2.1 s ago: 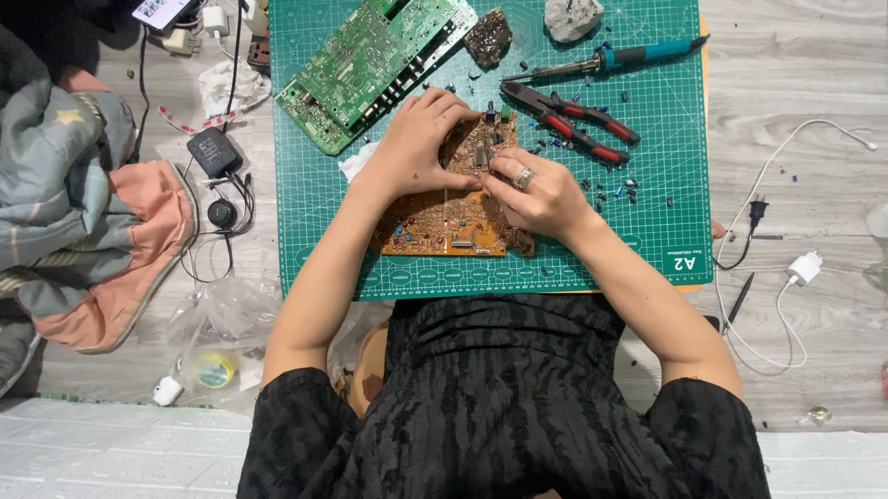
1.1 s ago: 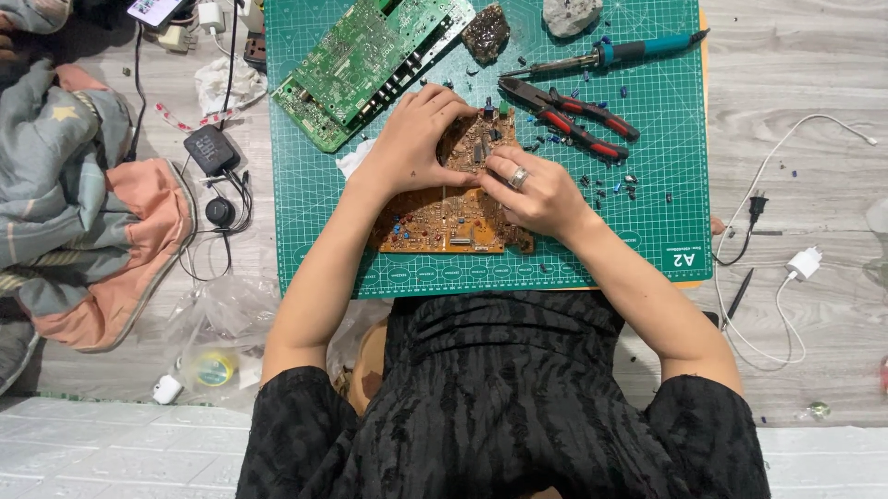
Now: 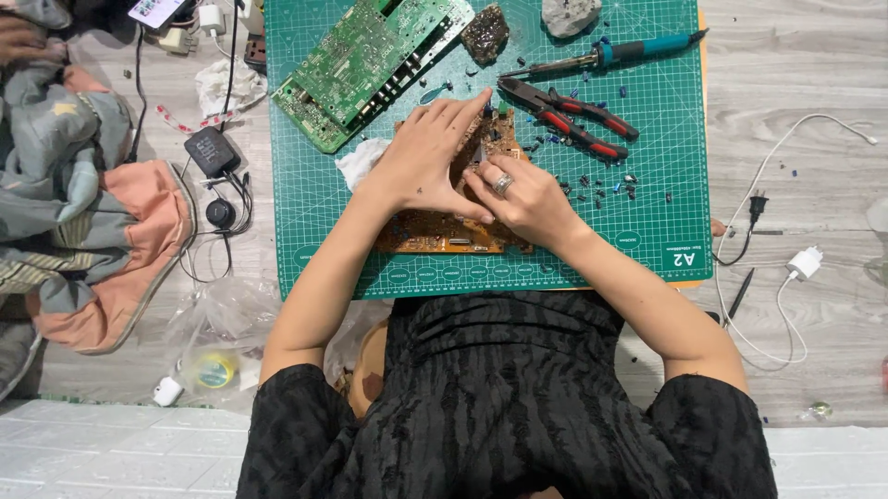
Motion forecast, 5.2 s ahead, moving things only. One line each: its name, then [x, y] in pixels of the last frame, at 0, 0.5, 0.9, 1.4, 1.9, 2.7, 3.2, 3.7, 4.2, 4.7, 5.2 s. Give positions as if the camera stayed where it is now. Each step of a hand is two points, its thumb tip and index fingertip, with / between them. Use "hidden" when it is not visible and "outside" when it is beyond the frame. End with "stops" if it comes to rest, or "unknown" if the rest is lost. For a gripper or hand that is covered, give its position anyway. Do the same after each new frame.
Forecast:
metal tweezers: [481, 165] [483, 166] [483, 166] [483, 164] [484, 164] [531, 132] [537, 129] [541, 128] [554, 112] [777, 76] [710, 115]
left hand: [485, 217]/[487, 86] [488, 227]/[493, 92] [492, 232]/[499, 95] [486, 228]/[497, 98] [489, 230]/[493, 85] [471, 205]/[484, 75] [475, 202]/[486, 74] [471, 151]/[473, 117] [471, 147]/[481, 117] [272, 24]/[288, 35] [265, 138]/[287, 139]
right hand: [479, 185]/[470, 171] [485, 181]/[475, 167] [484, 178]/[484, 177] [478, 180]/[481, 178] [488, 182]/[488, 179] [516, 143]/[513, 130] [521, 133]/[528, 122] [522, 124]/[524, 122] [546, 106]/[551, 105] [766, 85]/[741, 84] [693, 121]/[678, 118]

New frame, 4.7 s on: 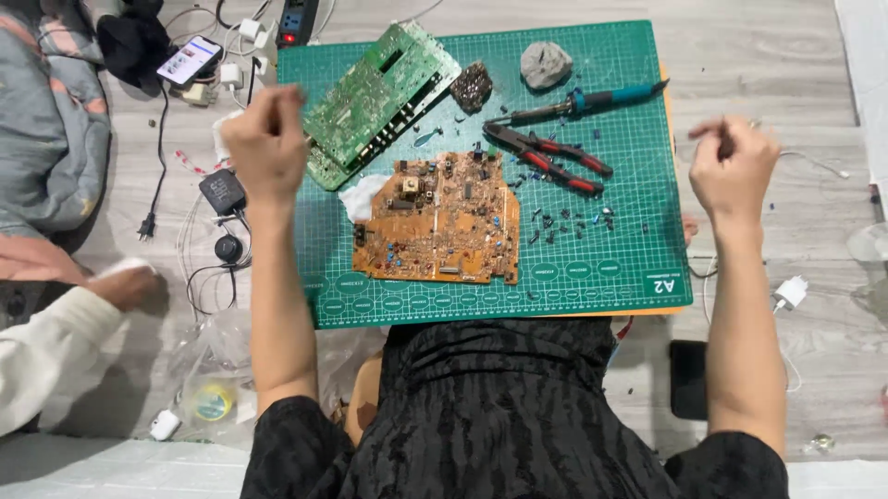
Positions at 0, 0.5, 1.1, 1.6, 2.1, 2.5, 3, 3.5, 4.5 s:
green cutting mat: [479, 166] [475, 164] [473, 137] [469, 142] [466, 141] [471, 143] [479, 162] stops
metal tweezers: [721, 130] [677, 165] [687, 136] [672, 136] [664, 132] [676, 144] [690, 85] [585, 107] [541, 131]
left hand: [295, 88]/[307, 97] [279, 183]/[299, 185] [279, 146]/[291, 149] [285, 155]/[302, 163] [303, 153]/[310, 153] [301, 147]/[309, 150] [437, 139]/[437, 112] [472, 158]/[476, 141] [471, 159]/[477, 140]
right hand: [714, 138]/[693, 137] [662, 170]/[649, 168] [673, 143]/[664, 139] [655, 142]/[646, 135] [648, 144]/[641, 135] [658, 151]/[649, 146] [687, 103]/[672, 93] [590, 114]/[575, 101] [539, 137]/[529, 140]

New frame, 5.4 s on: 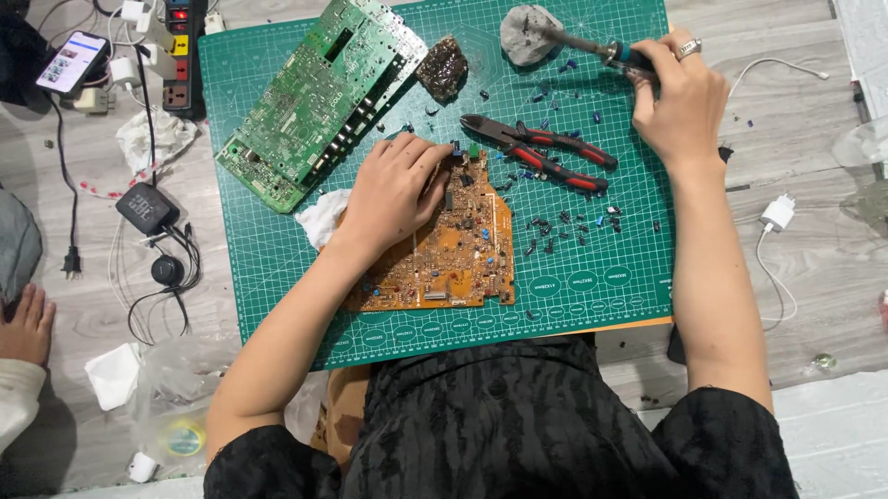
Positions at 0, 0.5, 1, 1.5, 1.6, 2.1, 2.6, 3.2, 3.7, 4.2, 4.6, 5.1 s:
metal tweezers: [641, 75] [623, 89] [550, 140] [514, 161] [517, 160] [516, 158] [515, 161] [515, 163] [515, 161] [516, 159] [513, 162] [529, 157]
soldering iron with teal handle: [617, 54] [610, 69] stops
left hand: [442, 171]/[447, 143] [444, 172]/[447, 146] [443, 168]/[445, 139] [443, 171]/[445, 161] [443, 169]/[443, 162] [441, 170]/[442, 157] [441, 169]/[441, 160] [441, 170]/[441, 159] [441, 171]/[443, 157] [441, 168]/[443, 156] [446, 174]/[446, 163] [459, 161]/[460, 136]
right hand: [642, 70]/[638, 50] [617, 87]/[627, 49] [551, 127]/[542, 131] [515, 157]/[517, 166] [520, 165]/[522, 168] [519, 152]/[516, 149] [519, 152]/[517, 157] [519, 156]/[517, 157] [521, 154]/[516, 157] [522, 151]/[519, 154] [519, 158]/[523, 158] [544, 153]/[535, 149]

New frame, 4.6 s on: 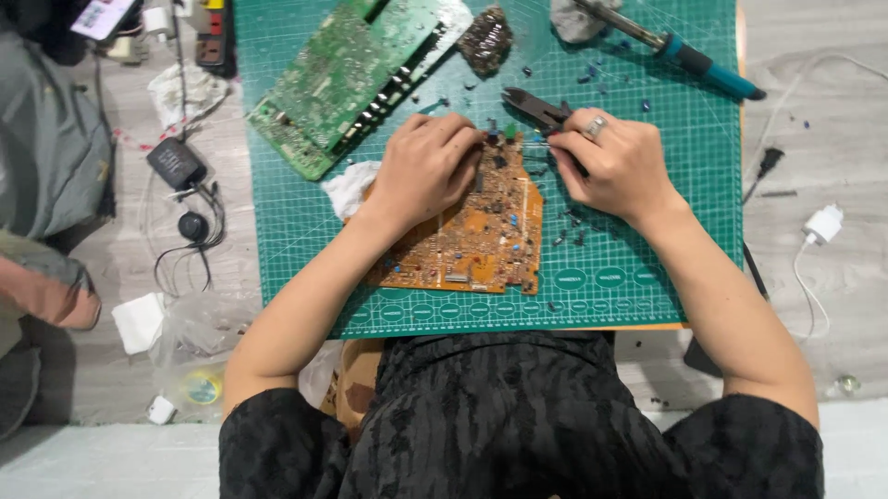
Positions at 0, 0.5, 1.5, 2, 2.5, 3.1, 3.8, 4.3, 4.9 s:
metal tweezers: [549, 144] [567, 140] [565, 119] [561, 117] [561, 116] [543, 129] [531, 122] stops
left hand: [478, 151]/[478, 139] [492, 138]/[495, 112] [482, 122]/[480, 97] [483, 126]/[478, 104] [481, 123]/[477, 109] [477, 135]/[476, 115] stops
right hand: [556, 140]/[560, 141] [583, 137]/[574, 131] [573, 114]/[576, 108] [572, 104]/[566, 104] [579, 105]/[565, 104] [562, 129]/[541, 123] [547, 116]/[540, 122] [537, 128]/[534, 122] [534, 130]/[532, 120]

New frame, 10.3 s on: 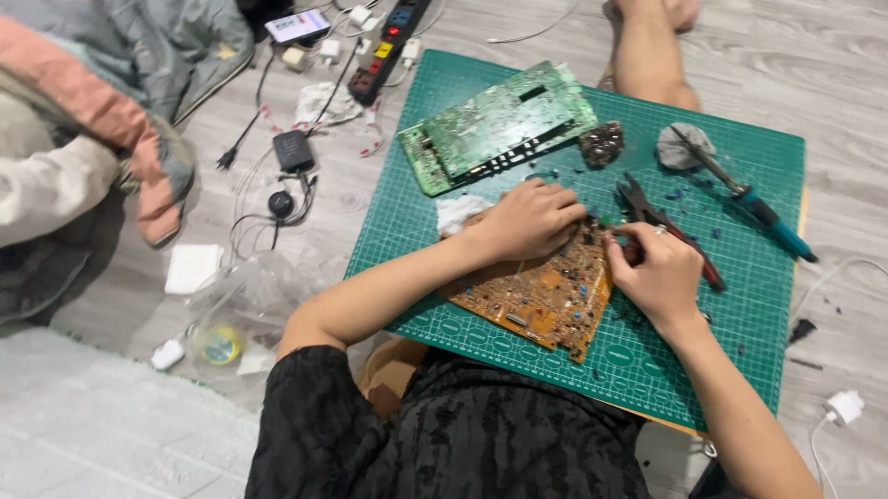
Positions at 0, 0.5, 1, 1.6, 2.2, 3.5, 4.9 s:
right hand: [614, 244]/[619, 233] [629, 239]/[639, 233] [625, 236]/[627, 231] [629, 242]/[623, 231] [619, 238]/[617, 233] [635, 238]/[630, 223] [629, 244]/[627, 230]

